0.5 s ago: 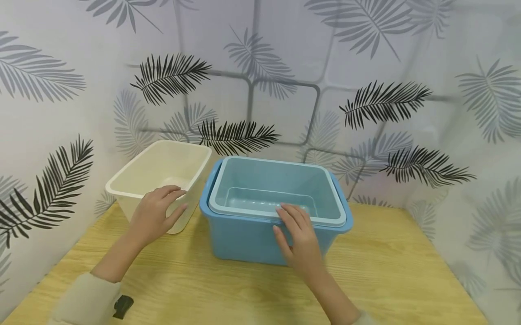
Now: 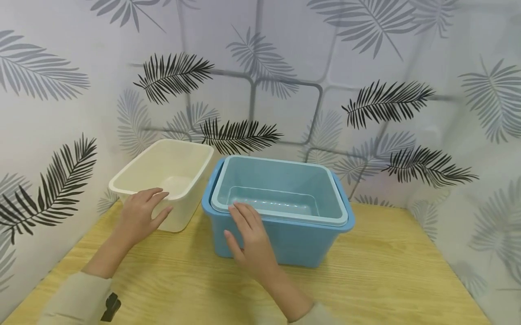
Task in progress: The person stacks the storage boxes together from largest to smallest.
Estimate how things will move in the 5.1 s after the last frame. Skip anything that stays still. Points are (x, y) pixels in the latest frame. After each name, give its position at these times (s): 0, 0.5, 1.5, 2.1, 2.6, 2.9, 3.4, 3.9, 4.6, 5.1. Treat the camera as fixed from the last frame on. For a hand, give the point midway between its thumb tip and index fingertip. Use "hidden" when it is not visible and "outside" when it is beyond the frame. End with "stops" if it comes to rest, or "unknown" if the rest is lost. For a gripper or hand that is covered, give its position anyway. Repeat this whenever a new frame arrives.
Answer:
white plastic storage box: (163, 184) (163, 184) (161, 187) (156, 194) (151, 199) (151, 198) (149, 200) stops
left hand: (180, 196) (171, 199) (168, 206) (156, 214) (153, 216) (174, 216) (166, 219) (166, 218) (150, 217) (140, 216)
right hand: (231, 214) (191, 223) (186, 212) (174, 222) (183, 221) (188, 214) (186, 211) (186, 209) (178, 214) (173, 217)

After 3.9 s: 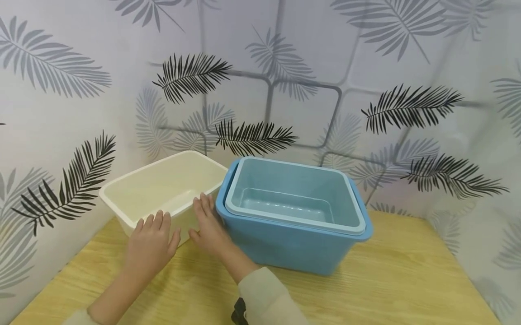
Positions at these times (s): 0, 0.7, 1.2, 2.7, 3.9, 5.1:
left hand: (181, 218) (165, 216) (155, 214) (158, 213) (150, 209) (142, 216)
right hand: (199, 210) (192, 214) (187, 216) (197, 215) (188, 222) (207, 213)

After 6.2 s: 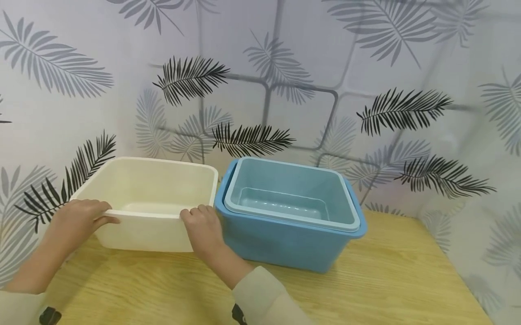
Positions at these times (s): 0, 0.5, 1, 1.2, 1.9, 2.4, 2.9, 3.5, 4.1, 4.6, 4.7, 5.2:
white plastic storage box: (147, 204) (142, 198) (141, 194) (140, 190) (144, 171) (147, 160) (152, 156) (170, 152) (202, 152) (222, 154) (225, 153) (246, 152)
left hand: (125, 215) (119, 207) (117, 202) (115, 199) (115, 177) (118, 162) (122, 157) (137, 153) (175, 155) (195, 155) (199, 156) (220, 155)
right hand: (198, 215) (194, 210) (194, 202) (194, 198) (200, 180) (205, 170) (212, 164) (227, 161) (255, 163) (273, 165) (277, 166) (296, 165)

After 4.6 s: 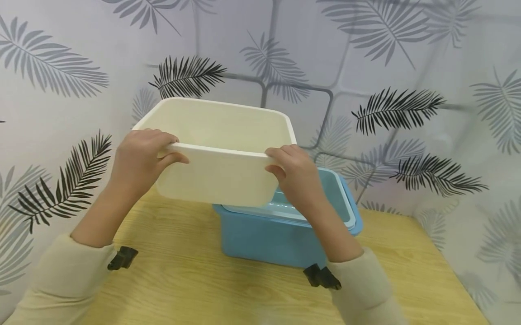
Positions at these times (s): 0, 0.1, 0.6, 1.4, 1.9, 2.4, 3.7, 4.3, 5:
white plastic storage box: (217, 152) (220, 151) (240, 150) (278, 157) (297, 160) (296, 168) (291, 177) (289, 180) (287, 184)
left hand: (190, 153) (194, 153) (214, 153) (250, 159) (269, 163) (271, 172) (268, 185) (268, 191) (267, 196)
right hand: (267, 163) (271, 163) (289, 163) (324, 169) (343, 172) (341, 182) (333, 194) (330, 200) (328, 206)

